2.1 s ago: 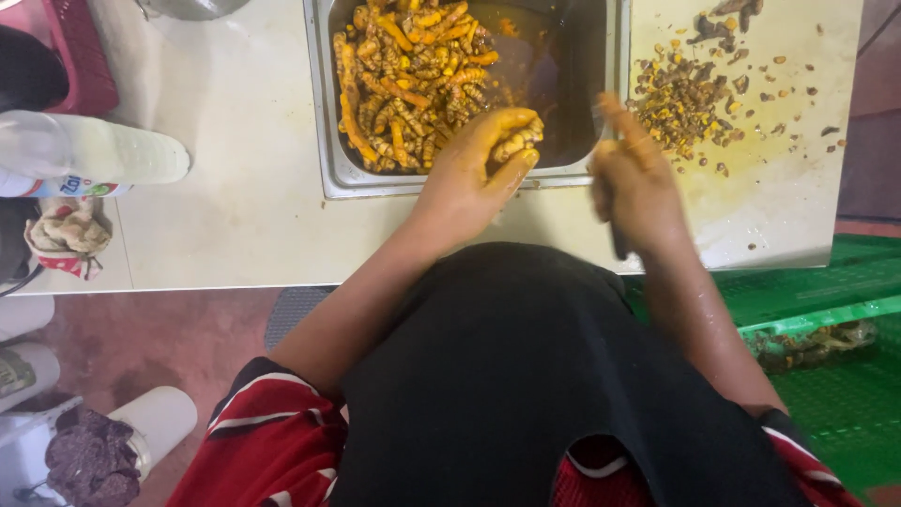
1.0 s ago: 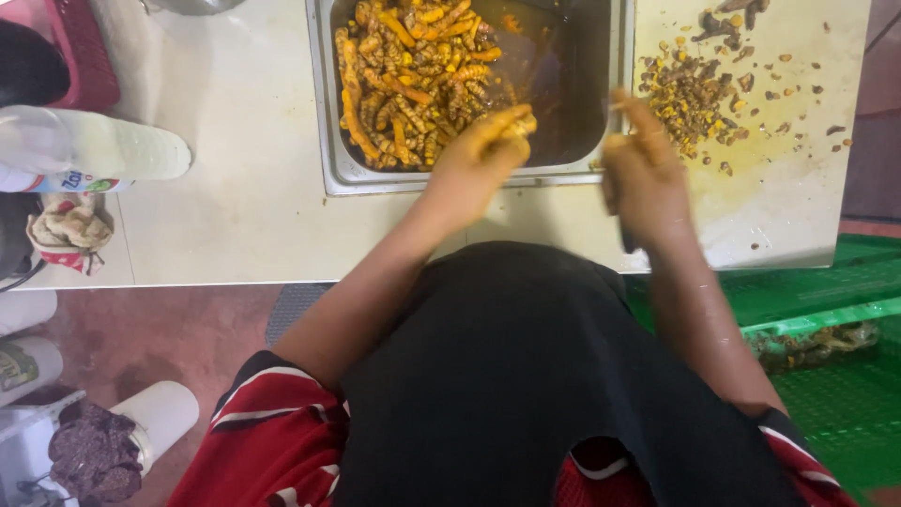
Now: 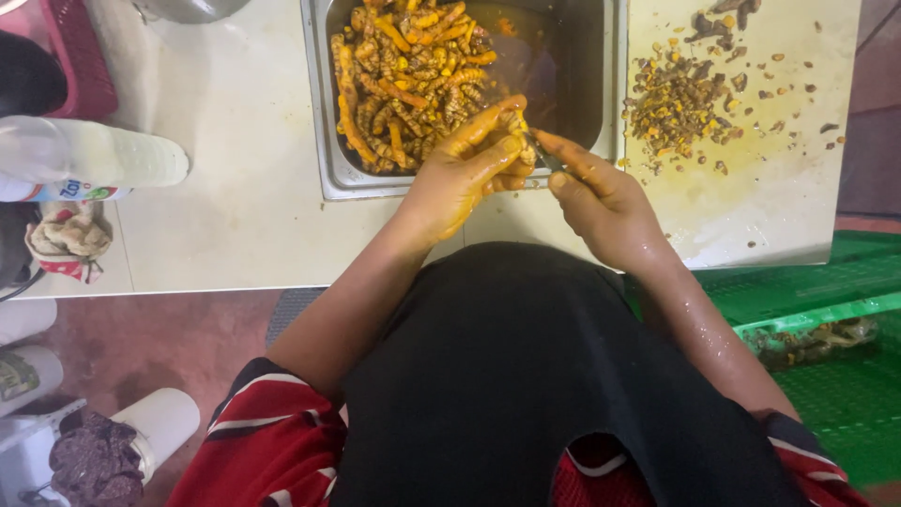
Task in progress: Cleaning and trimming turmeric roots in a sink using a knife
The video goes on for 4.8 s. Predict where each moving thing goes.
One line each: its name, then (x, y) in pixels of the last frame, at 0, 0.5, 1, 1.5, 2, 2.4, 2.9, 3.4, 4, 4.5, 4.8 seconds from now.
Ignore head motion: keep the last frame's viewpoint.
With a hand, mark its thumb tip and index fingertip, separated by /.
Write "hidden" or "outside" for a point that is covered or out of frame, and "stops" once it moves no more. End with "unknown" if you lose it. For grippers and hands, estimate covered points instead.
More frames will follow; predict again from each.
small black-handled knife: (559, 168) (632, 168) (551, 170) (675, 165) (553, 164) (669, 154) (561, 166) (560, 165) (661, 161) (566, 164) (555, 168)
ridged turmeric root: (518, 138) (521, 143) (512, 150) (508, 150) (514, 163) (521, 153) (531, 151) (525, 151) (505, 158) (528, 156) (523, 166)
left hand: (516, 146)/(516, 102) (513, 132)/(516, 121) (519, 133)/(518, 134) (507, 132)/(510, 135) (523, 149)/(522, 137) (524, 145)/(525, 126) (540, 163)/(532, 129) (541, 162)/(531, 124) (510, 151)/(512, 138) (524, 138)/(540, 147) (520, 145)/(534, 152)
right hand: (558, 181)/(544, 139) (624, 162)/(635, 107) (547, 178)/(541, 136) (657, 141)/(666, 107) (547, 174)/(541, 130) (656, 135)/(658, 100) (555, 180)/(551, 125) (559, 177)/(553, 133) (661, 149)/(676, 82) (532, 178)/(546, 161) (531, 176)/(542, 172)

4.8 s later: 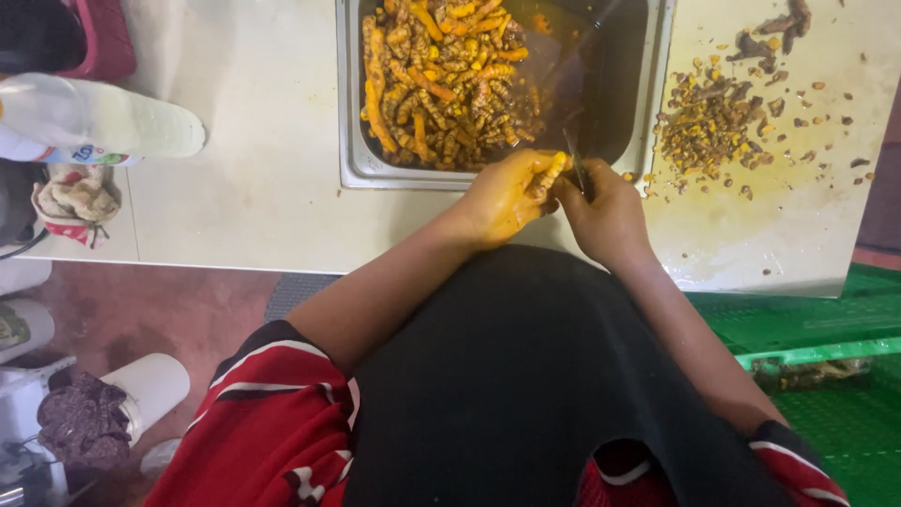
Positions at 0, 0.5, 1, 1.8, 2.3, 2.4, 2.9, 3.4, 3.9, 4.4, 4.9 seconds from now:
small black-handled knife: (581, 177) (623, 209) (712, 190) (595, 185) (590, 197) (595, 192) (642, 200) (584, 203) (630, 223) (667, 209) (578, 218)
ridged turmeric root: (550, 173) (522, 142) hidden hidden hidden hidden hidden hidden hidden hidden hidden
knobby turmeric root: hidden hidden hidden (557, 152) (547, 177) (554, 173) (555, 166) (552, 179) (550, 186) (541, 176) (539, 183)
left hand: (550, 152)/(563, 160) (523, 144)/(535, 144) (446, 56)/(458, 41) (571, 171)/(578, 130) (562, 193)/(567, 162) (561, 188)/(570, 159) (566, 183)/(571, 149) (572, 190)/(576, 159) (557, 195)/(572, 162) (545, 167)/(573, 144) (536, 183)/(570, 152)
right hand: (557, 184)/(567, 180) (600, 175)/(603, 173) (707, 149)/(705, 133) (582, 195)/(594, 136) (579, 206)/(578, 166) (589, 200)/(584, 155) (626, 205)/(645, 146) (576, 216)/(586, 166) (627, 194)/(619, 151) (649, 199)/(672, 142) (574, 229)/(566, 173)

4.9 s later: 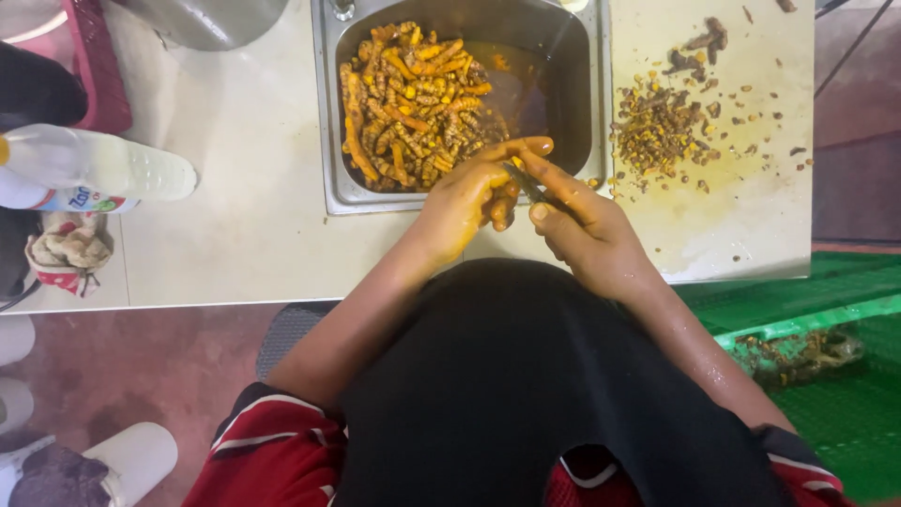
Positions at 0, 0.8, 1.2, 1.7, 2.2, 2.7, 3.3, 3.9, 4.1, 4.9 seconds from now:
small black-handled knife: (542, 197) (629, 193) (628, 195) (541, 178) (544, 176) (560, 179) (582, 189) (543, 186) stops
knobby turmeric root: (505, 175) (485, 153) (497, 149) (520, 152) (519, 151) (524, 166) (517, 155) (503, 163) (503, 162) (513, 154)
left hand: (502, 172)/(530, 145) (491, 158)/(508, 132) (491, 140)/(496, 130) (513, 145)/(516, 128) (517, 158)/(515, 129) (521, 171)/(519, 146) (502, 145)/(514, 159) (494, 148)/(504, 166) (496, 149)/(511, 160) (512, 163)/(524, 130)
right hand: (540, 207)/(526, 157) (621, 165)/(625, 126) (617, 172)/(631, 127) (540, 191)/(540, 131) (537, 194)/(535, 131) (554, 186)/(544, 142) (569, 196)/(566, 142) (533, 193)/(524, 154) (535, 190)/(522, 151) (543, 199)/(533, 150)

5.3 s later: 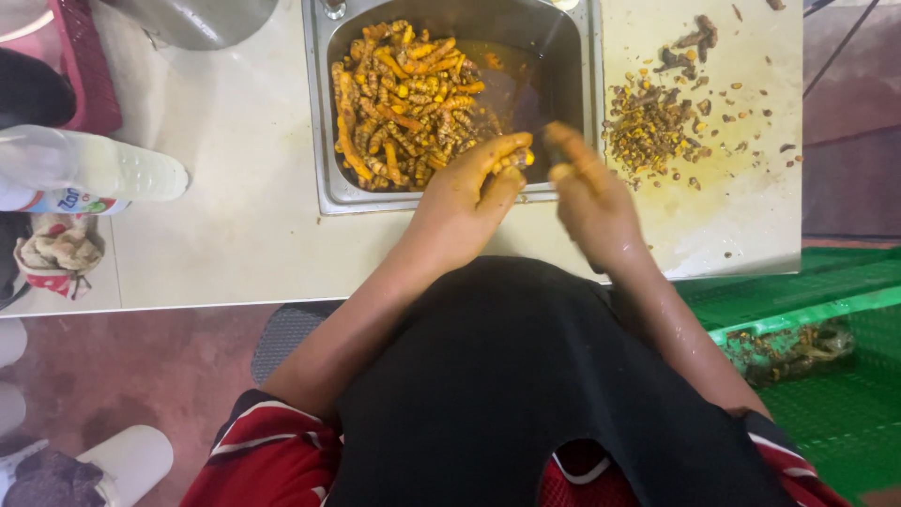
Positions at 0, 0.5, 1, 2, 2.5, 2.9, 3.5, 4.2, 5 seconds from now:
small black-handled knife: (570, 186) (633, 185) (539, 180) (550, 195) (544, 190) (553, 189) (559, 190) (626, 183) (541, 187)
knobby turmeric root: (514, 159) (511, 140) (512, 158) (518, 165) (513, 165) (517, 163) (522, 163) (509, 152) (513, 163)
left hand: (518, 171)/(526, 136) (504, 148)/(517, 126) (517, 155)/(521, 135) (516, 164)/(522, 150) (505, 165)/(514, 151) (513, 163)/(518, 147) (515, 167)/(522, 154) (517, 166)/(515, 137) (520, 177)/(512, 142)
right hand: (564, 176)/(554, 137) (621, 162)/(642, 108) (540, 196)/(535, 142) (551, 214)/(539, 156) (543, 197)/(533, 151) (548, 203)/(538, 146) (556, 193)/(544, 148) (622, 161)/(633, 104) (540, 204)/(533, 155)

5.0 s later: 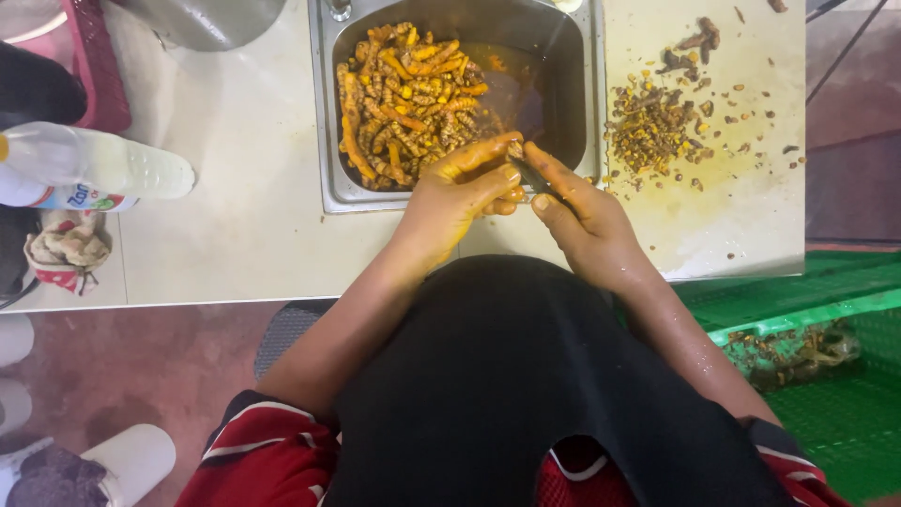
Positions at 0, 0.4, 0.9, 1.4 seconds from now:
small black-handled knife: (539, 183) (560, 184) (540, 188) (609, 202)
knobby turmeric root: (512, 161) (524, 165) (514, 172) (461, 154)
left hand: (519, 173)/(511, 139) (526, 179)/(521, 151) (522, 180)/(516, 154) (475, 170)/(460, 119)
right hand: (538, 200)/(531, 151) (553, 196)/(544, 145) (538, 201)/(524, 159) (597, 191)/(600, 140)

